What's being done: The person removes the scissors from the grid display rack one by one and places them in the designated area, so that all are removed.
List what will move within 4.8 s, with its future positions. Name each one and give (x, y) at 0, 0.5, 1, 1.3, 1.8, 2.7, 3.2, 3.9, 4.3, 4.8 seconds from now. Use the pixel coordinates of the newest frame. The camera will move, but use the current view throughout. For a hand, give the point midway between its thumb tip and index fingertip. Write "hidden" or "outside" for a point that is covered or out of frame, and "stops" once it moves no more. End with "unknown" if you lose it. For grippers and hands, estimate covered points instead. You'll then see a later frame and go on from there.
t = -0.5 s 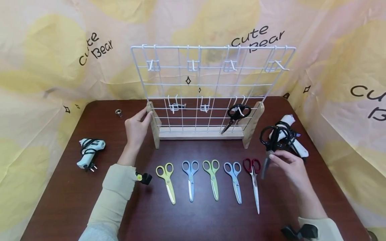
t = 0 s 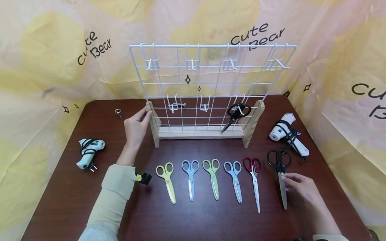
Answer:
large black-handled scissors: (280, 173) (280, 180) (281, 182) (279, 182) (279, 177) stops
black-handled scissors with dark blades: (233, 118) (233, 118) (233, 118) (233, 118) (233, 118) (233, 118) (233, 119) (247, 130) (281, 142) (313, 166)
right hand: (286, 176) (282, 182) (285, 184) (286, 184) (277, 154) (238, 122) (235, 123) (250, 136) (284, 150) (319, 171)

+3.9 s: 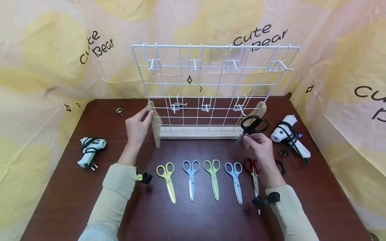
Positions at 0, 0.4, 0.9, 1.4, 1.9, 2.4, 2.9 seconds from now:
black-handled scissors with dark blades: (249, 131) (282, 143) (314, 168) (310, 185) (306, 187) stops
right hand: (252, 137) (285, 152) (320, 174) (316, 189) (311, 191) (313, 192) (314, 193)

